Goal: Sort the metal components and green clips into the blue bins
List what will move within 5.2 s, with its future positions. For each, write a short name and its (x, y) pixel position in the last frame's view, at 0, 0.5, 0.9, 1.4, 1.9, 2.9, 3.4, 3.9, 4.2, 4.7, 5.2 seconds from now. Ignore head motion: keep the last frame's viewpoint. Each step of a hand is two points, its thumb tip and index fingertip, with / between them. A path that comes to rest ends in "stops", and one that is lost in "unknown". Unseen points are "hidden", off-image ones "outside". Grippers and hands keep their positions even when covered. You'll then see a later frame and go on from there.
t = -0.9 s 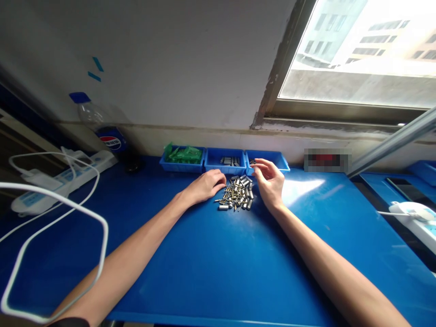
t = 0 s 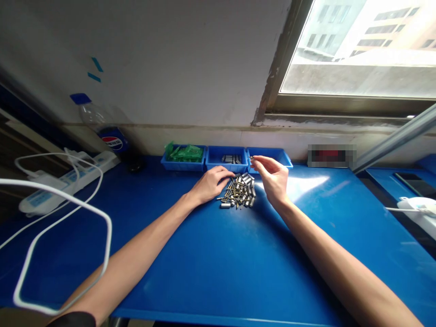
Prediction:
left hand: (230, 179)/(235, 178) (227, 178)/(226, 180) (234, 175)/(229, 173) (226, 180)/(232, 181) (220, 182)/(228, 181) (235, 173)/(231, 167) (236, 176)/(233, 172) (221, 179)/(228, 180) (231, 177)/(233, 169) (232, 178)/(235, 172) (220, 179)/(229, 181)
right hand: (253, 163)/(252, 159) (256, 166)/(253, 164) (238, 176)/(237, 173) (261, 164)/(260, 154) (256, 167)/(253, 162) (240, 176)/(240, 170) (241, 174)/(240, 172) (257, 166)/(258, 161) (242, 174)/(241, 169) (242, 173)/(239, 175) (266, 163)/(261, 158)

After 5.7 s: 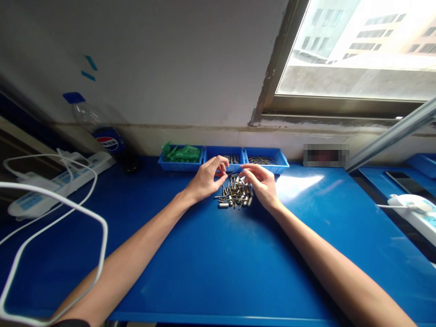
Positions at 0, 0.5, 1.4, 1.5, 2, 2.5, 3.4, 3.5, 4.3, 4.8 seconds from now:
small dark screw: (228, 174) (244, 169) hidden hidden hidden hidden hidden hidden hidden hidden
small dark screw: hidden hidden hidden hidden hidden (226, 186) (246, 169) hidden hidden hidden
left hand: (226, 176)/(228, 169) (228, 178)/(232, 175) (227, 176)/(228, 171) (228, 176)/(228, 172) (224, 182)/(229, 182) (223, 184)/(222, 186) (226, 180)/(228, 177) (225, 183)/(226, 183) (230, 177)/(228, 176) (223, 193)/(225, 191)
right hand: (244, 171)/(241, 169) (253, 165)/(247, 166) (245, 169)/(241, 169) (240, 172)/(237, 171) (255, 163)/(251, 160) (257, 164)/(255, 160) (252, 166)/(248, 163) (258, 164)/(255, 158) (237, 176)/(234, 173) (253, 164)/(255, 155)

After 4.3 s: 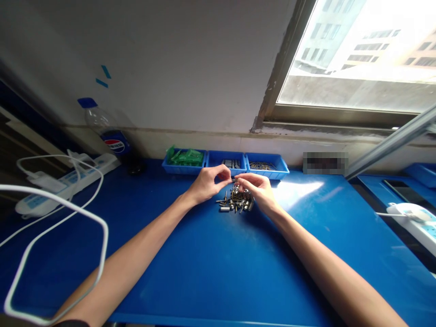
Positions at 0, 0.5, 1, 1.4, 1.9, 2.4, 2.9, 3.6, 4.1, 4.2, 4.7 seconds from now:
small dark screw: hidden (225, 196) (221, 190) (232, 178) (237, 178) hidden hidden hidden hidden hidden hidden
small dark screw: hidden hidden hidden hidden hidden hidden hidden hidden (230, 187) (231, 184) (236, 179)
left hand: (232, 181)/(230, 180) (225, 197)/(227, 195) (219, 192)/(225, 192) (230, 179)/(231, 173) (232, 183)/(233, 178) (220, 190)/(225, 191) (230, 181)/(233, 176) (231, 192)/(243, 192) (229, 187)/(233, 188) (230, 185)/(233, 184) (232, 179)/(233, 178)
right hand: (239, 181)/(236, 178) (254, 170)/(257, 161) (252, 172)/(251, 168) (239, 179)/(236, 176) (251, 172)/(245, 174) (262, 169)/(257, 166) (243, 177)/(240, 174) (265, 169)/(266, 161) (258, 172)/(256, 169) (254, 173)/(251, 171) (240, 180)/(239, 177)

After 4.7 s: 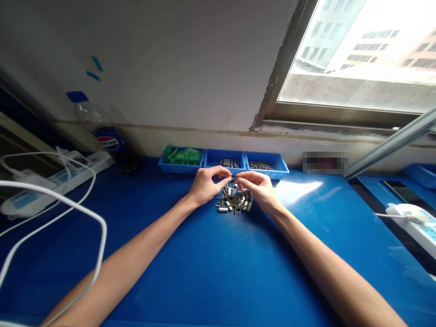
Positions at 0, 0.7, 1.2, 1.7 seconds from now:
small dark screw: hidden (226, 184) (234, 178) hidden
left hand: (230, 179)/(231, 177) (224, 184)/(227, 185) (233, 178)/(231, 175) (219, 187)/(219, 189)
right hand: (239, 180)/(237, 177) (254, 174)/(254, 166) (240, 178)/(238, 176) (255, 170)/(260, 160)

